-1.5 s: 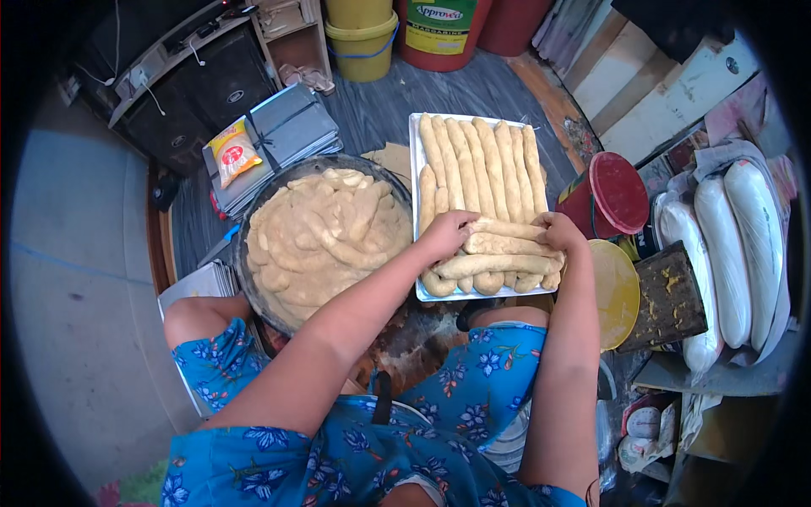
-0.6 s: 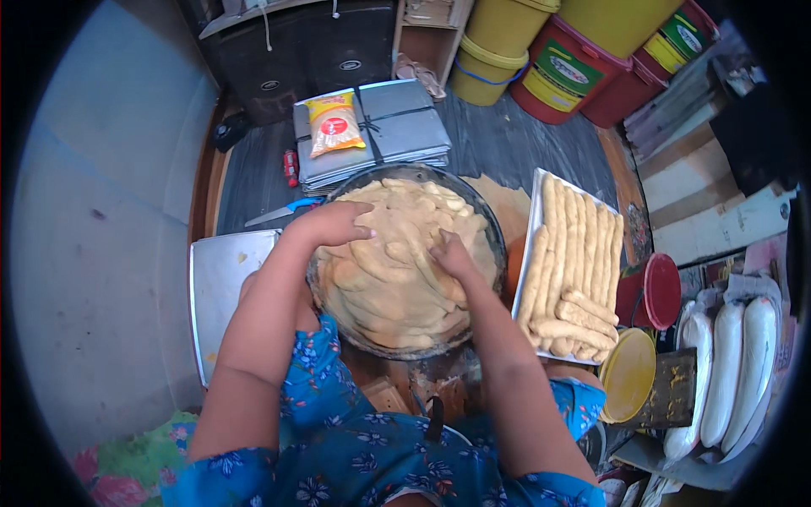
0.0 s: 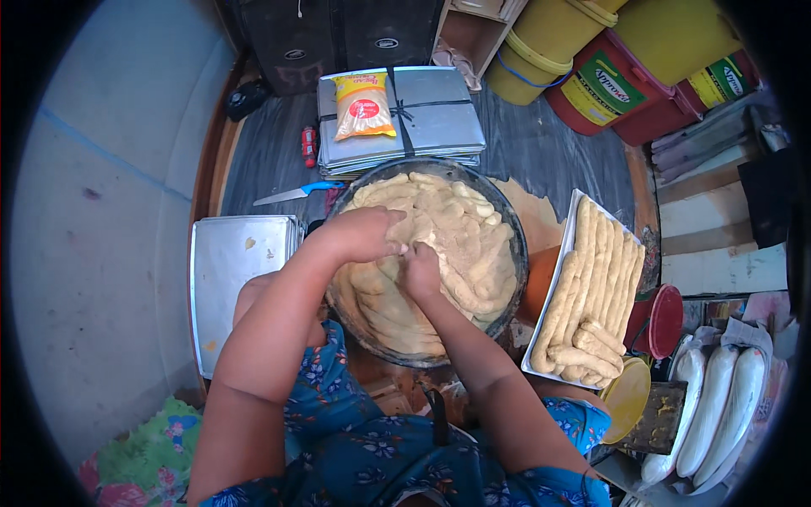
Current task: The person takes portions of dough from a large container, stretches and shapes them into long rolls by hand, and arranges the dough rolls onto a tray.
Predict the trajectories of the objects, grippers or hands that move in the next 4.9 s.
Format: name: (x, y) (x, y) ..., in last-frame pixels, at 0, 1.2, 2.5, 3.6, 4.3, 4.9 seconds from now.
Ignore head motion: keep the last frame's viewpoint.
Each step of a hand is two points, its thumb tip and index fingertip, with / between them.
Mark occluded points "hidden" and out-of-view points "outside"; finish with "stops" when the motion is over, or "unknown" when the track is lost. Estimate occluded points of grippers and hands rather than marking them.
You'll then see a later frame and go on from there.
dough rope: (412, 253) (437, 222) (422, 272) (423, 267) (457, 228) (426, 265)
left hand: (402, 253)/(398, 215) (396, 245)/(391, 212) (400, 250)/(399, 213) (451, 251)/(466, 226) (412, 219)/(416, 181) (408, 245)/(410, 207)
right hand: (409, 262)/(407, 248) (445, 209)/(446, 206) (433, 313)/(452, 284) (425, 303)/(434, 276) (448, 275)/(468, 261) (439, 288)/(462, 267)

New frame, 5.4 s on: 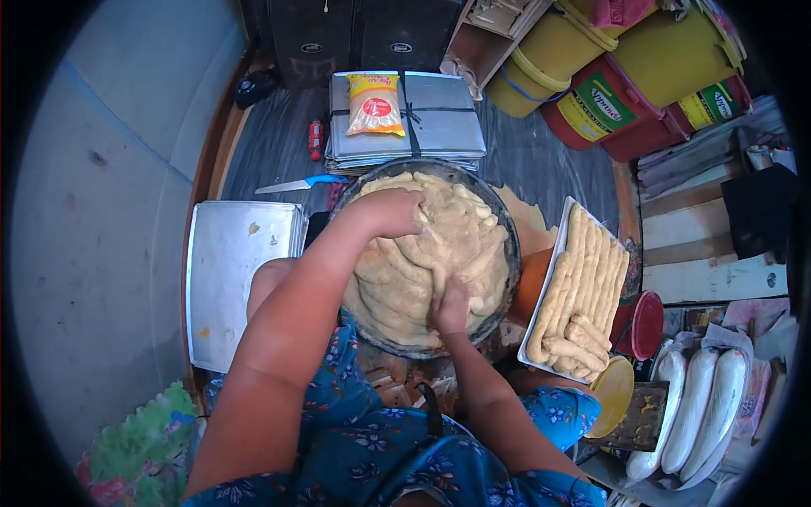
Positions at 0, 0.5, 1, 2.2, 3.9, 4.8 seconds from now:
dough rope: (428, 260) (411, 251) (403, 273) (455, 268) (528, 269) (608, 322)
left hand: (421, 234)/(421, 201) (420, 233)/(421, 201) (419, 231)/(418, 197) (478, 254)/(471, 264) (537, 283)/(546, 263) (653, 299)/(661, 279)
right hand: (432, 294)/(440, 277) (410, 250)/(424, 228) (429, 303)/(433, 291) (466, 268)/(470, 248) (542, 323)/(532, 307) (610, 320)/(610, 312)

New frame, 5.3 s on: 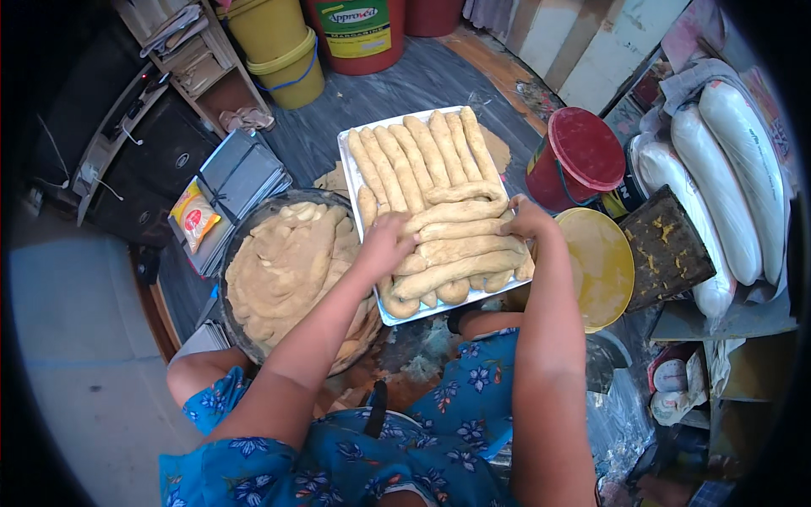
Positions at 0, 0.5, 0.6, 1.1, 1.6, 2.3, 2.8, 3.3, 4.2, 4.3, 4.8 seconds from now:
short dough roll: (461, 229) (523, 169) (541, 173) (530, 207) (530, 229) (512, 209) (421, 192) (430, 219) (422, 221) stops
dough rope: (466, 210) (455, 212) (469, 210) (485, 229) (469, 232) (460, 229) (441, 233) stops
long dough rope: hidden hidden hidden hidden hidden hidden hidden hidden (265, 310) (261, 311) (248, 300)
left hand: (415, 235)/(406, 209) (427, 205)/(420, 190) (450, 195)/(441, 182) (490, 221)/(496, 213) (472, 213)/(474, 205) (410, 259)/(412, 244) (417, 219)/(410, 190) (408, 233)/(408, 219) (220, 292)/(216, 273) (217, 291)/(213, 272) (212, 287)/(210, 270)
right hand: (496, 233)/(510, 209) (550, 161)/(545, 150) (562, 149)/(557, 143) (520, 172)/(524, 162) (514, 214)/(514, 206) (497, 165)/(503, 148) (447, 155)/(445, 148) (464, 217)/(460, 203) (332, 261)/(319, 246) (311, 291)/(299, 277) (267, 270)/(254, 257)

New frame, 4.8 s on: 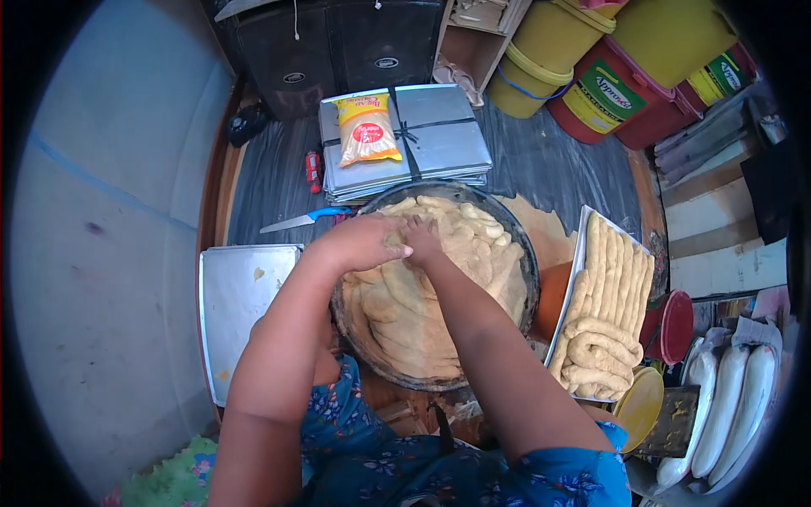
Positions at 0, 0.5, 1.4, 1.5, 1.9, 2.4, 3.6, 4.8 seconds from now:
long dough rope: (400, 276) (398, 273) (399, 239) (396, 238) (540, 224) (437, 299) (509, 272) (441, 284)
left hand: (408, 253)/(399, 223) (395, 257)/(390, 224) (387, 149)/(384, 164) (372, 142)/(367, 156) (426, 189)/(419, 182) (424, 248)/(421, 214) (497, 296)/(506, 278) (426, 269)/(425, 235)
right hand: (409, 245)/(404, 222) (407, 276)/(410, 264) (426, 316)/(434, 293) (447, 306)/(453, 296) (626, 240)/(624, 224) (480, 262)/(493, 250) (525, 278)/(530, 260) (441, 336)/(456, 312)

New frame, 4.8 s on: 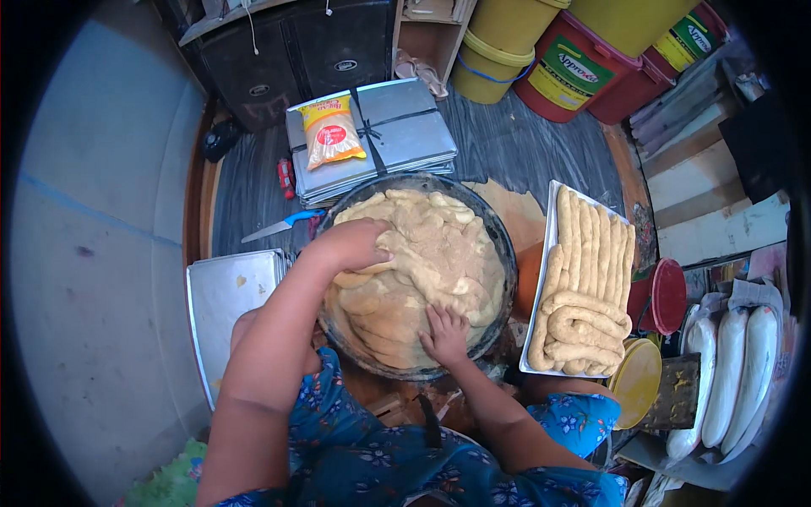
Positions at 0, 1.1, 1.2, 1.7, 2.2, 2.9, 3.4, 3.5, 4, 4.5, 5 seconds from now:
long dough rope: (412, 273) (386, 297) (403, 294) (373, 274) (372, 303) (378, 278) (405, 284) (415, 288) (426, 276) (404, 287) (444, 295)
left hand: (390, 258)/(389, 225) (384, 266)/(383, 229) (382, 266)/(381, 229) (386, 266)/(385, 231) (384, 267)/(384, 231) (383, 267)/(386, 231) (384, 268)/(385, 231) (383, 269)/(383, 232) (384, 270)/(382, 235) (383, 273)/(384, 236) (460, 318)/(454, 287)
right hand: (422, 325)/(433, 300) (415, 323)/(415, 305) (448, 310)/(452, 294) (391, 281)/(399, 250) (407, 324)/(397, 315) (388, 280)/(389, 253) (416, 280)/(413, 281) (430, 274)/(430, 271) (396, 267)/(400, 242) (386, 301)/(387, 279) (446, 267)/(446, 237)

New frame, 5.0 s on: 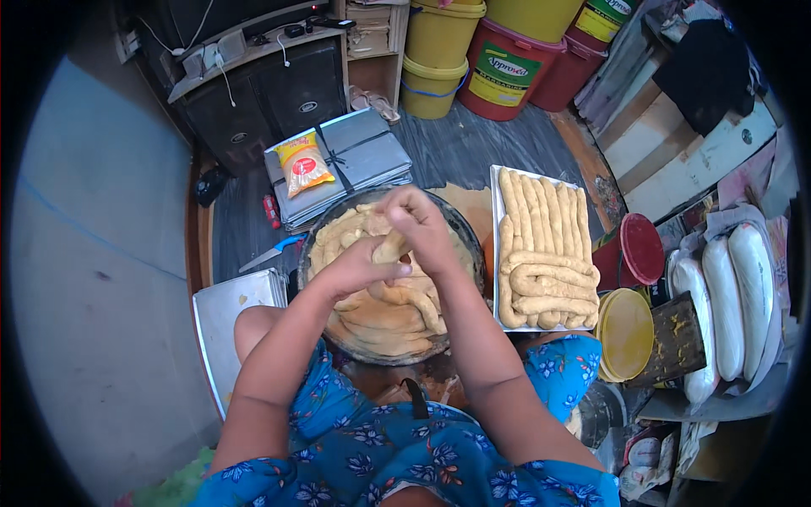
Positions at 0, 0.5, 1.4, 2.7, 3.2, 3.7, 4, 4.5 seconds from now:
long dough rope: (392, 248) (280, 261) (333, 163) (571, 223) (563, 235) (543, 236) (542, 236) (557, 235)
left hand: (407, 264)/(404, 248) (169, 161)/(198, 159) outside (603, 214)/(594, 195) (513, 242)/(508, 225) (517, 240)/(514, 224) (521, 248)/(514, 225) (546, 224)/(544, 207)
right hand: (384, 221)/(384, 205) (403, 323)/(401, 311) (411, 315)/(408, 302) (573, 218)/(575, 197) (635, 264)/(641, 262) (568, 230)/(575, 219) (559, 228)/(558, 222) (580, 227)/(583, 228)

